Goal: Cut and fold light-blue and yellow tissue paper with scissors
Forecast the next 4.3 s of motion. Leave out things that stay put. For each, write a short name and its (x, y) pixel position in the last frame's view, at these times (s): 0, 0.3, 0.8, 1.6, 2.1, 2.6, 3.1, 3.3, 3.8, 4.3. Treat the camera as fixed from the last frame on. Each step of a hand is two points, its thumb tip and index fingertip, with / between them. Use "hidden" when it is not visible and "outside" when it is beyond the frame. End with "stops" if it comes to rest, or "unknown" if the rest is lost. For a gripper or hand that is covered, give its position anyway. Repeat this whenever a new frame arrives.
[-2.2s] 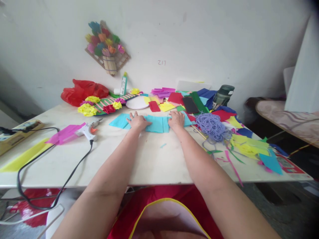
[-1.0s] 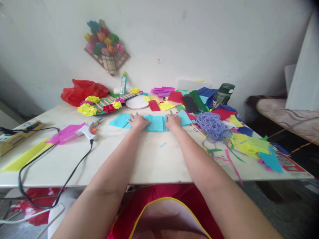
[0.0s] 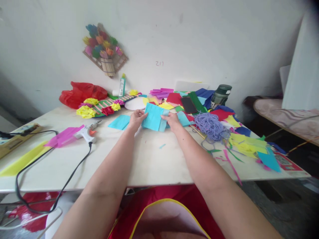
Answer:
light-blue folded tissue paper: (155, 118) (155, 118) (155, 119) (155, 120) (155, 117) (155, 117) (155, 116) (155, 112) (150, 110) (142, 106)
left hand: (149, 113)/(144, 114) (149, 114)/(145, 117) (151, 116)/(148, 118) (150, 117)/(147, 119) (148, 112)/(145, 118) (147, 112)/(145, 118) (148, 112)/(146, 118) (150, 113)/(150, 115) (148, 112)/(147, 110) (139, 107)/(139, 106)

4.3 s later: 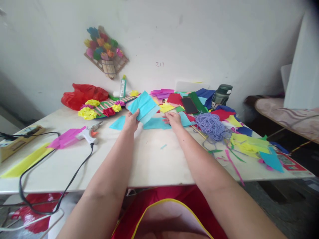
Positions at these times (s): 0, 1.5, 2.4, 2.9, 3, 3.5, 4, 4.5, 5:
light-blue folded tissue paper: (143, 107) (153, 113) (155, 126) (154, 125) stops
left hand: (140, 108)/(140, 107) (150, 123)/(151, 118) (149, 119)/(148, 116) (150, 118)/(147, 111) (151, 118)/(148, 111) (147, 120)/(149, 114) (150, 120)/(148, 121) (152, 117)/(150, 121) (150, 115)/(147, 120)
right hand: (165, 112)/(164, 114) (159, 118)/(160, 117) (162, 119)/(158, 115) (160, 117)/(161, 118) (160, 117)/(161, 117) (162, 116)/(162, 116) (162, 117)/(162, 116) (162, 117)/(162, 116) (163, 114)/(163, 117)

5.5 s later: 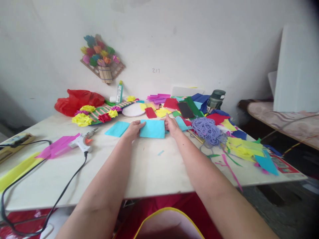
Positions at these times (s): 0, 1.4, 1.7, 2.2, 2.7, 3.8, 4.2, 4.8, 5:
light-blue folded tissue paper: (153, 129) (145, 124) (144, 124) (149, 123) (149, 124) (152, 127) (153, 133) (151, 118) (150, 119)
right hand: (166, 113)/(160, 121) (150, 126)/(151, 125) (149, 126)/(151, 126) (155, 120)/(158, 117) (157, 120)/(157, 115) (161, 116)/(160, 118) (157, 124)/(159, 126) (156, 120)/(157, 121) (156, 125)/(157, 125)

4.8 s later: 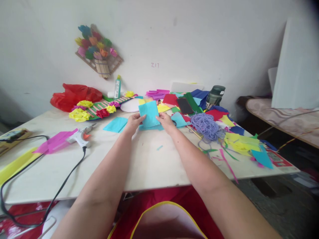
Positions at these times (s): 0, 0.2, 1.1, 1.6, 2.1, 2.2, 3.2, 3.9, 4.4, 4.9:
light-blue folded tissue paper: (150, 114) (149, 115) (149, 115) (149, 117) (150, 119) (149, 120) (148, 119) (150, 117) (152, 112) (150, 113)
left hand: (148, 115)/(147, 117) (147, 117)/(147, 118) (145, 115)/(145, 119) (146, 116)/(146, 119) (147, 118)/(146, 119) (146, 119)/(146, 120) (148, 118)/(149, 118) (142, 112)/(147, 115) (150, 118)/(151, 116) (146, 115)/(148, 115)
right hand: (155, 116)/(156, 116) (155, 120)/(156, 120) (152, 118)/(159, 123) (153, 116)/(159, 122) (155, 117)/(157, 121) (154, 118)/(156, 122) (152, 116)/(159, 123) (155, 116)/(160, 119) (156, 113)/(159, 116) (159, 111)/(159, 113)

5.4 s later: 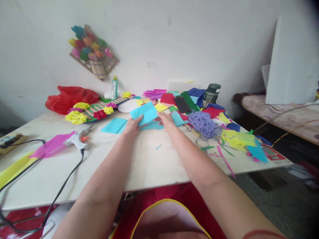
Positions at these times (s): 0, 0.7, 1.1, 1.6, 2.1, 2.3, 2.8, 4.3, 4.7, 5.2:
light-blue folded tissue paper: (144, 114) (140, 113) (137, 112) (135, 112) (136, 112) (136, 112) (136, 113) stops
black-handled scissors: hidden (165, 119) (163, 114) (158, 119) stops
left hand: (143, 115)/(142, 112) (139, 115)/(137, 111) (136, 114)/(134, 111) (135, 115)/(133, 113) (135, 115)/(133, 113) (135, 115)/(133, 113) (136, 115)/(134, 114) (135, 115)/(133, 114) (136, 115)/(134, 114) (137, 116)/(135, 114)
right hand: (157, 111)/(156, 114) (168, 122)/(167, 120) (165, 118)/(163, 114) (154, 118)/(157, 122) stops

